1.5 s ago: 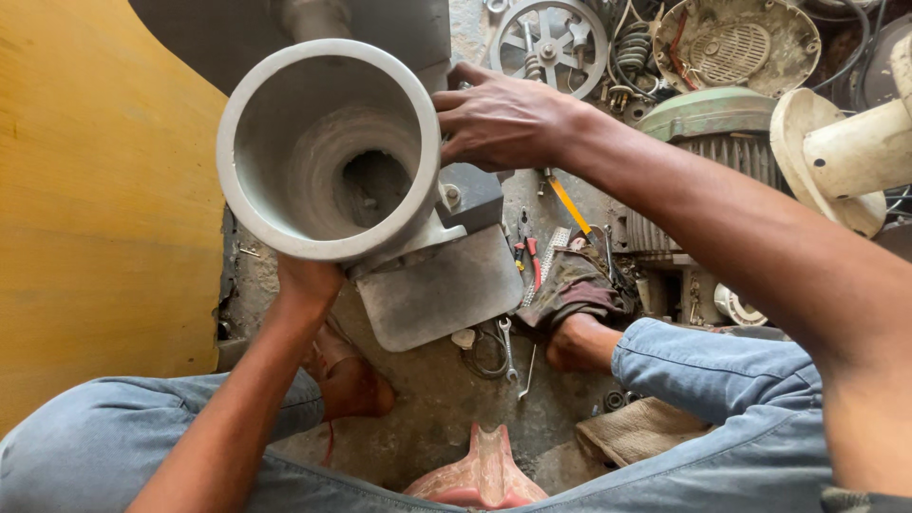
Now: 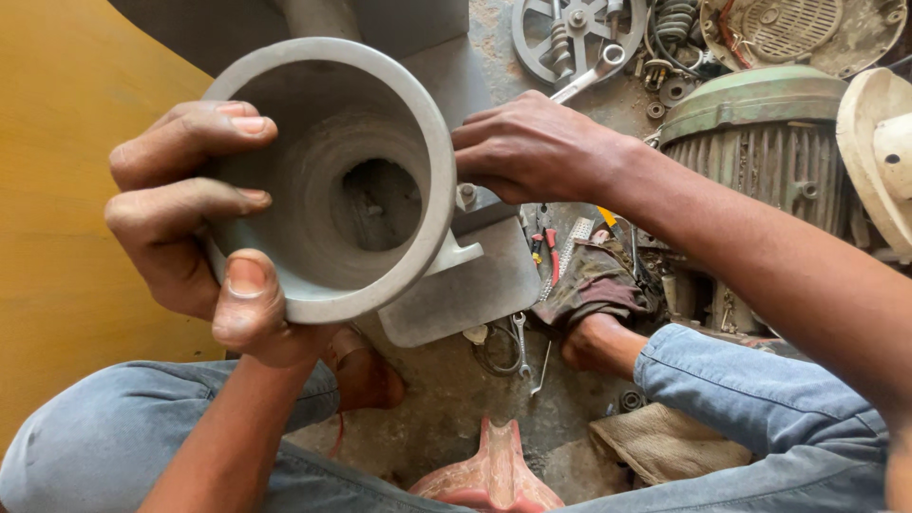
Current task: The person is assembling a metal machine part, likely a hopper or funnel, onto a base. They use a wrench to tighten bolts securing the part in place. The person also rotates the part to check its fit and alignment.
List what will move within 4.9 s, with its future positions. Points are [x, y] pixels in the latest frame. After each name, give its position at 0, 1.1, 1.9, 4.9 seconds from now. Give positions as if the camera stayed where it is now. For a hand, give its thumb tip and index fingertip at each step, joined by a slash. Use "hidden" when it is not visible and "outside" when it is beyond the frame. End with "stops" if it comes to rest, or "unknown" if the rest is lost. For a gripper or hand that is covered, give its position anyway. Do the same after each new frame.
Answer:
silver socket-end wrench: [559, 97] [548, 97] hidden [540, 305]
slim steel combination spanner: [543, 369] [543, 369] [551, 341] [529, 340]
grey metal hopper funnel: [325, 180] [333, 179] [427, 130] [354, 132]
left hand: [241, 260]/[237, 200] [259, 255]/[253, 194] [272, 158]/[267, 149] [294, 151]/[257, 41]
right hand: [465, 177]/[434, 171] [451, 182]/[435, 171] [560, 275]/[571, 273] [551, 342]/[552, 333]

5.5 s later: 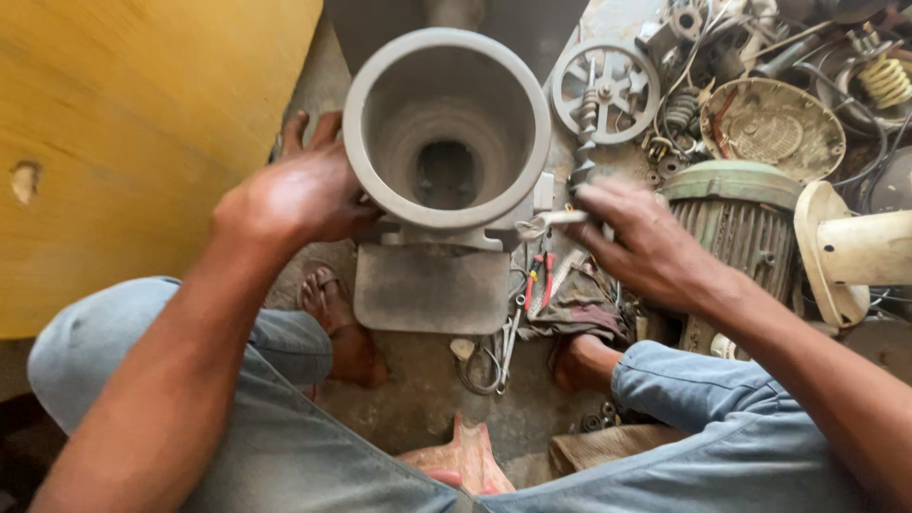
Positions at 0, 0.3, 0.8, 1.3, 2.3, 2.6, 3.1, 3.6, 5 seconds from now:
silver socket-end wrench: [570, 218] [622, 177] [584, 169] [604, 185] [599, 210] [607, 209] [576, 231] [581, 233] [584, 187]
grey metal hopper funnel: [446, 130] [431, 133] [393, 136] [416, 168] [466, 156] [481, 152] [473, 127] [473, 139] [439, 113]
left hand: [377, 223]/[388, 152] [376, 231]/[399, 167] [325, 174]/[371, 153] [364, 205]/[373, 119] [481, 249]/[434, 133] [488, 251]/[435, 152] [478, 235]/[410, 147] [472, 237]/[418, 149] [487, 203]/[369, 127]
right hand: [556, 233]/[579, 222] [611, 184]/[600, 175] [582, 205]/[569, 178] [569, 204]/[546, 185] [558, 217]/[528, 193] [558, 203]/[529, 185] [521, 205]/[541, 217] [550, 202]/[546, 213] [517, 187]/[552, 185]

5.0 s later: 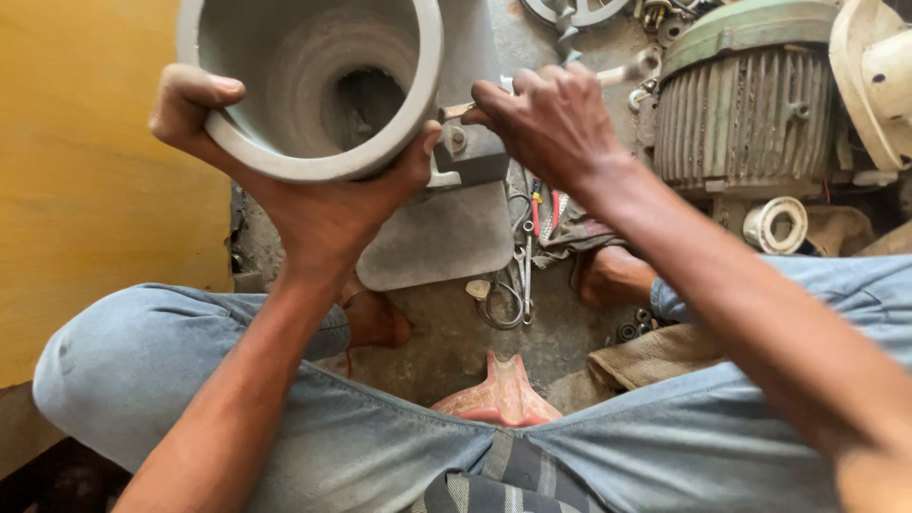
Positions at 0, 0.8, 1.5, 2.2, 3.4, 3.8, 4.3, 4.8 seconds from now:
silver socket-end wrench: [542, 91] [524, 63] [517, 39] [540, 127] [537, 96] [525, 156] [539, 117] [546, 105]
left hand: [419, 147]/[233, 103] [415, 138]/[231, 104] [423, 143]/[231, 97] [422, 143]/[231, 99] [421, 142]/[235, 102] [415, 140]/[229, 101] [408, 149]/[235, 105] [395, 155]/[226, 111]
right hand: [465, 115]/[506, 100] [454, 113]/[486, 88] [455, 99]/[481, 65] [519, 116]/[534, 123] [457, 123]/[444, 115] [460, 130]/[436, 112] [455, 99]/[443, 77] [476, 131]/[442, 116]

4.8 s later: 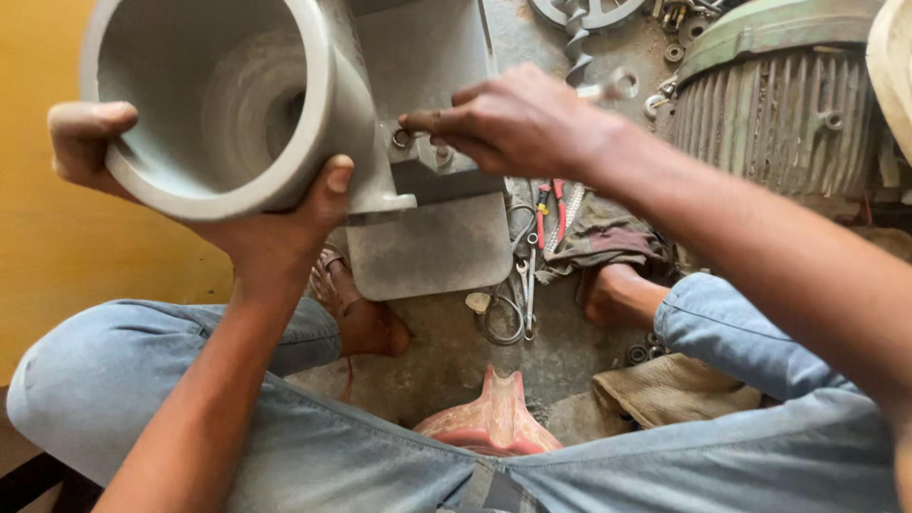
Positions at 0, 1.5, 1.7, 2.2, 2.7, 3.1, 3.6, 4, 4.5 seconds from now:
silver socket-end wrench: [516, 113] [507, 138] [499, 95] [471, 14] [502, 50] [517, 102] [498, 174] [514, 90] [509, 137]
grey metal hopper funnel: [214, 86] [214, 84] [217, 86] [229, 80] [245, 85] [256, 87] [217, 89] [240, 81] [238, 81]
left hand: [338, 171]/[131, 136] [347, 162]/[134, 127] [347, 160]/[134, 126] [359, 154]/[136, 118] [372, 158]/[153, 117] [374, 148]/[166, 117] [358, 153]/[144, 126] [367, 155]/[155, 129] [366, 148]/[151, 119]
right hand: [438, 141]/[403, 123] [434, 120]/[455, 124] [420, 119]/[423, 116] [412, 102]/[413, 87] [461, 96]/[488, 70] [450, 120]/[495, 115] [455, 162]/[488, 180] [462, 118]/[507, 112] [455, 140]/[491, 151]

